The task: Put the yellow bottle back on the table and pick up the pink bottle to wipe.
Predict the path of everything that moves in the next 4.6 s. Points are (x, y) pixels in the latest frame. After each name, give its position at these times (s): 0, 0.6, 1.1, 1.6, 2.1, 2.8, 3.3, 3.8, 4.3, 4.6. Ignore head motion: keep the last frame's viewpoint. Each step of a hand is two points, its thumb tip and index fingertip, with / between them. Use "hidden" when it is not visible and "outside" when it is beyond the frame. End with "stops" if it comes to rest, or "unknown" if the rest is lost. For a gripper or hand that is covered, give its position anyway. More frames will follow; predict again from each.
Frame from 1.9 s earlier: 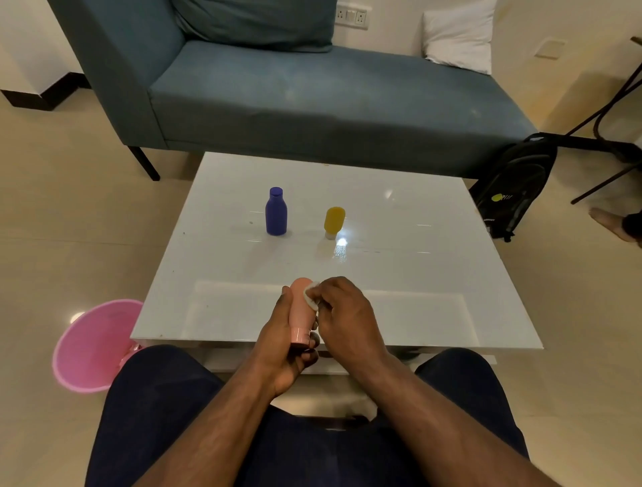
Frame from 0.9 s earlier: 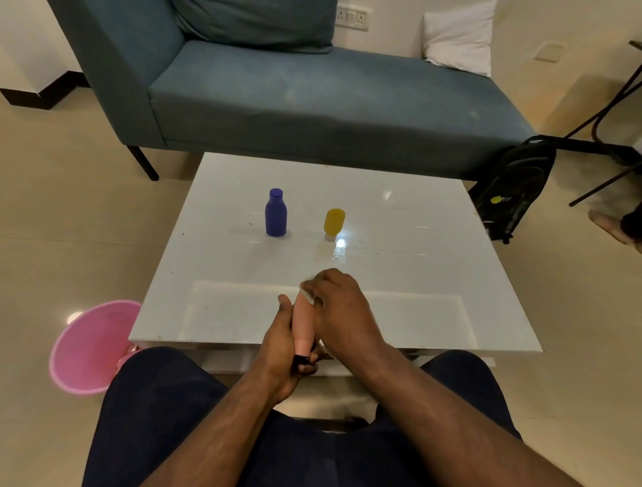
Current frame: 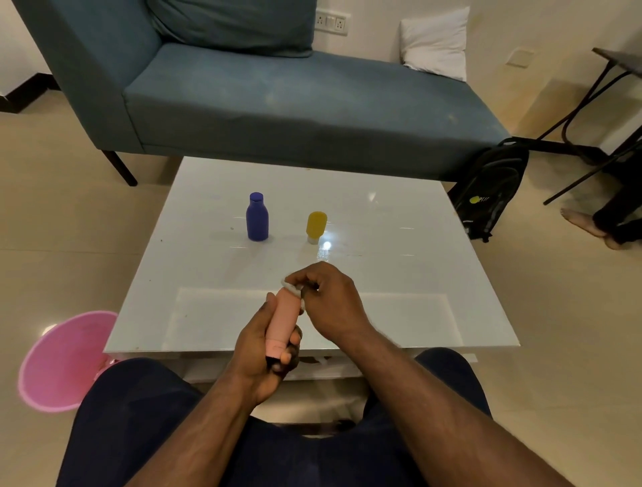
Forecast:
small white cloth: (294, 290) (279, 318) (282, 315) (280, 325) (279, 300) (274, 322) (299, 303) (304, 298) (294, 297) (285, 310)
left hand: (272, 297)/(300, 316) (268, 300)/(297, 322) (267, 303)/(293, 312) (267, 300)/(282, 287) (280, 300)/(295, 303) (283, 303)/(292, 302) (285, 304)/(285, 300) (287, 302)/(297, 303) (275, 294)/(283, 298) (273, 299)/(285, 301)
right hand: (302, 290)/(287, 286) (291, 317)/(277, 312) (295, 315)/(282, 303) (292, 324)/(279, 315) (286, 295)/(279, 288) (282, 324)/(275, 316) (302, 290)/(294, 289) (306, 287)/(295, 282) (297, 291)/(291, 283) (294, 306)/(286, 301)

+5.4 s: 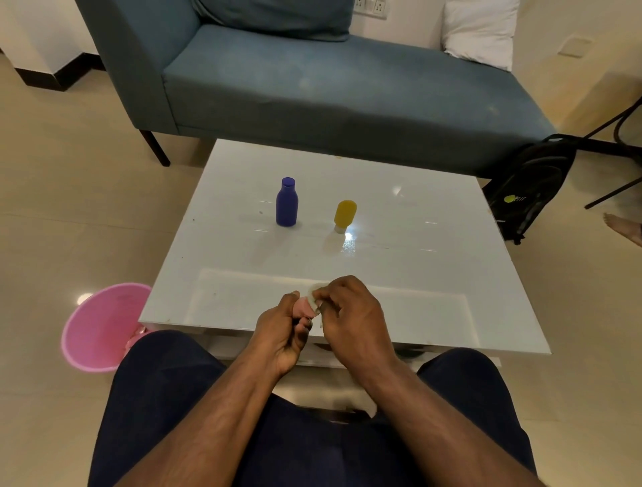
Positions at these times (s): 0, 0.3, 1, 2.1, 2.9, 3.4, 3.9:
small white cloth: (313, 302) (313, 300) (297, 322) (316, 291) (322, 286) (315, 288) (319, 283)
left hand: (299, 294)/(309, 306) (297, 294)/(308, 307) (296, 287)/(316, 288) (314, 285)/(328, 288) (301, 286)/(310, 285) (303, 285)/(318, 293) (304, 279)/(322, 295)
right hand: (322, 303)/(312, 298) (325, 302)/(314, 296) (310, 322)/(295, 316) (324, 295)/(313, 284) (335, 281)/(323, 273) (327, 285)/(312, 277) (329, 281)/(317, 275)

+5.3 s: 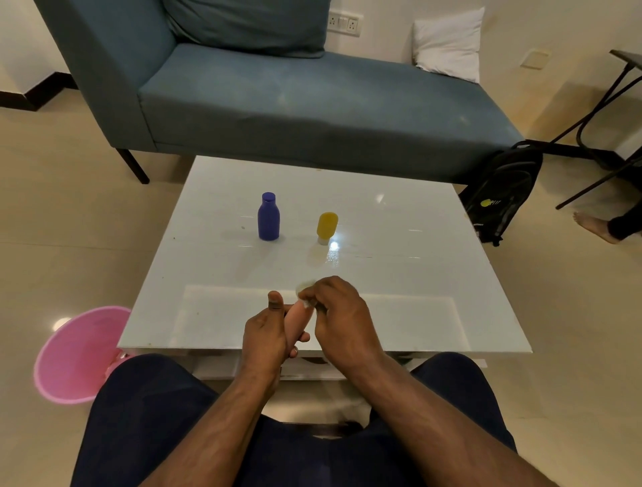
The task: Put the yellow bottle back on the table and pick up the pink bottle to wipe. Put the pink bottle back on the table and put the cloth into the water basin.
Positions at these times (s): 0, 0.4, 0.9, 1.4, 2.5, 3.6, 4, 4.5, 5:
pink squeeze bottle: (295, 323) (291, 321) (281, 321) (274, 322) (282, 313) (357, 240) (359, 234) stops
small white cloth: (305, 290) (309, 309) (286, 333) (279, 351) (335, 304) (383, 275) (383, 273) (382, 271) (354, 282)
left hand: (273, 292)/(298, 306) (272, 287)/(299, 304) (273, 293)/(292, 304) (271, 296)/(287, 299) (278, 302)/(290, 300) (353, 245)/(358, 234) (354, 240)/(360, 229) (370, 256)/(368, 254) (345, 276)/(352, 275)
right hand: (311, 315)/(301, 295) (320, 310)/(309, 295) (297, 336)/(284, 326) (289, 348)/(276, 343) (339, 296)/(336, 283) (386, 272)/(387, 259) (387, 272)/(388, 260) (385, 267)/(387, 259) (360, 271)/(354, 266)

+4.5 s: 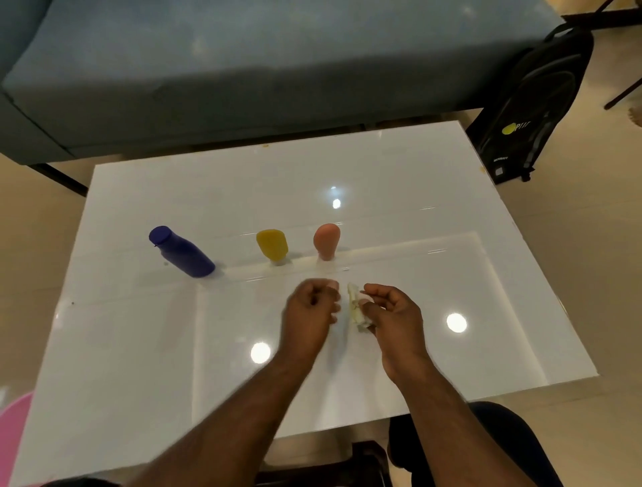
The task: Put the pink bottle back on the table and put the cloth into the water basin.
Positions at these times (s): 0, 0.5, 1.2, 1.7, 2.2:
small white cloth: (358, 307) (307, 354) (92, 448) outside outside
left hand: (337, 289)/(334, 283) (292, 348)/(304, 340) (54, 439)/(59, 410) outside outside
right hand: (361, 301)/(363, 288) (312, 339)/(305, 326) (72, 444)/(72, 414) outside outside

